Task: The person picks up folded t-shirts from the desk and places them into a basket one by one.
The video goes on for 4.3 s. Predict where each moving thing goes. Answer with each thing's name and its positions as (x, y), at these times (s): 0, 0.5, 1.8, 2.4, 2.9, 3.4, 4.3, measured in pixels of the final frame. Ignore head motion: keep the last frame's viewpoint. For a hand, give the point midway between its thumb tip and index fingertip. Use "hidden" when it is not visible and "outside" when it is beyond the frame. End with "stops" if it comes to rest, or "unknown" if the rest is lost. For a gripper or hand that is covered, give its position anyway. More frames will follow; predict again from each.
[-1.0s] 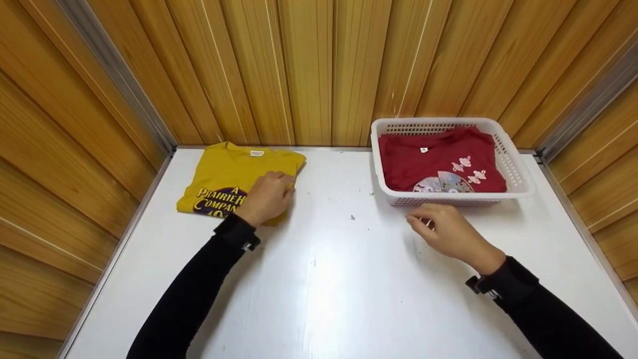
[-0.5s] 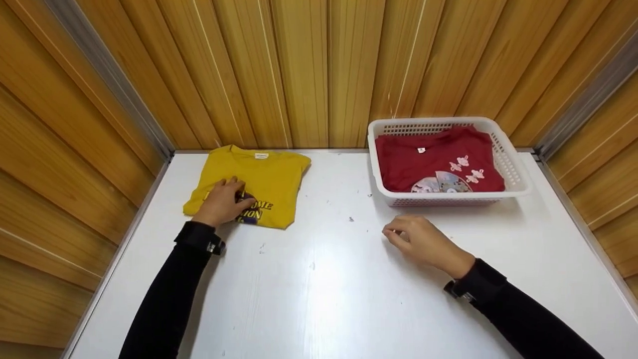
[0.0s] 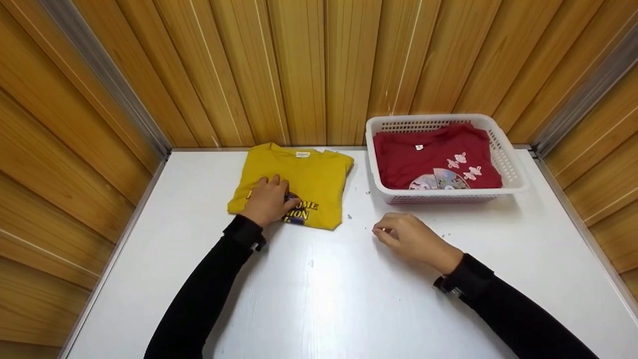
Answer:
folded yellow printed t-shirt: (294, 187) (319, 188) (316, 205) (317, 223) (318, 232) (319, 234) (314, 229)
left hand: (298, 195) (326, 196) (301, 207) (301, 226) (287, 205) (286, 197) (276, 191)
right hand: (380, 236) (356, 235) (348, 210) (348, 231) (356, 204) (357, 191) (369, 201)

